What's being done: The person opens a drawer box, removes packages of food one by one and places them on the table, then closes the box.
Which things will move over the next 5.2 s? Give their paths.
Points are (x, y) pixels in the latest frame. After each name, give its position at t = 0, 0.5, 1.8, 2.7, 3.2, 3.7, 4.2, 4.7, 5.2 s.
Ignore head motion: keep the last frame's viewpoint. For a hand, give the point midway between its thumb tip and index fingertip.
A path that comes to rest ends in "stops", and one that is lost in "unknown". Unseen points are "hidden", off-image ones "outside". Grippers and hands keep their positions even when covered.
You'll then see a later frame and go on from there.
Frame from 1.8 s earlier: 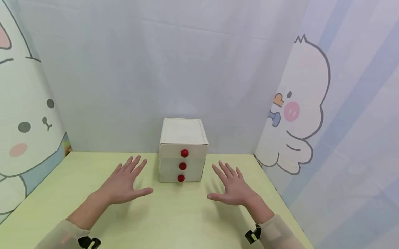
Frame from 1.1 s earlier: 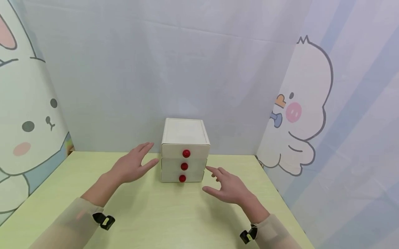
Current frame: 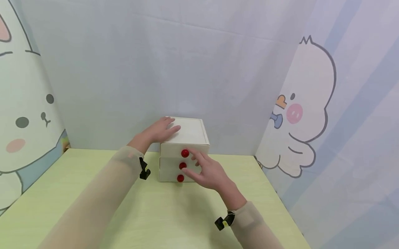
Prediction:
right hand: (184, 161) (181, 156) (178, 153) (178, 156) (178, 157) (178, 159) (178, 161) (178, 163) (178, 165)

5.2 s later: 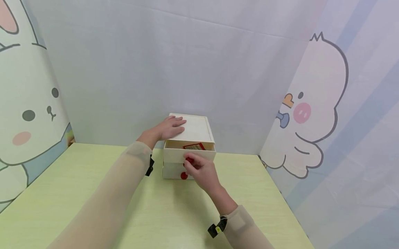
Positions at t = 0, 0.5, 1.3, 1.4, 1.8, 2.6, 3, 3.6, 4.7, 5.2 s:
white drawer with red knob: (186, 152) (187, 154) (187, 156) (187, 157) (187, 158) (186, 160) (187, 162) (187, 164) (187, 168) (187, 170)
right hand: (182, 162) (182, 164) (182, 168) (182, 169) (183, 171) (182, 174) (183, 176) (183, 179) (183, 184) (185, 187)

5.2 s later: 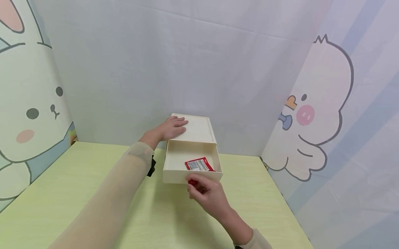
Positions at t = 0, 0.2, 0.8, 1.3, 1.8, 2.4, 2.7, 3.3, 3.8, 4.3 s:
white drawer with red knob: (189, 171) (189, 172) (189, 175) (189, 178) stops
right hand: (186, 187) (186, 189) (187, 193) (187, 196) (187, 198) (187, 198) (189, 196) (194, 186) (198, 158) (196, 156)

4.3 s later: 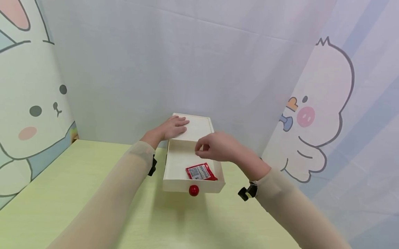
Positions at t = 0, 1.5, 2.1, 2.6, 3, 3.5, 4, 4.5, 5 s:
red food packet: (201, 172) (199, 170) (199, 166) (202, 162) (209, 151) (222, 135) (228, 136) (229, 144) (226, 155)
right hand: (197, 156) (200, 173) (203, 166) (207, 161) (216, 152) (229, 137) (235, 140) (236, 149) (232, 158)

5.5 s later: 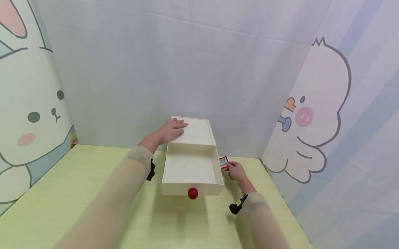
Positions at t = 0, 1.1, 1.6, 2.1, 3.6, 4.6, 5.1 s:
right hand: (229, 166) (227, 168) (226, 169) (227, 168) (232, 149) (208, 179) (196, 195)

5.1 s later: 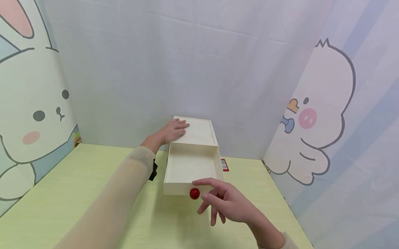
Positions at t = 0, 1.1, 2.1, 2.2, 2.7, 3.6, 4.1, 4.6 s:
white drawer with red knob: (192, 183) (192, 182) (191, 179) (191, 178) (191, 175) (190, 167) (190, 166) (191, 163)
right hand: (198, 194) (188, 199) (187, 194) (187, 194) (187, 190) (186, 182) (186, 179) (186, 177)

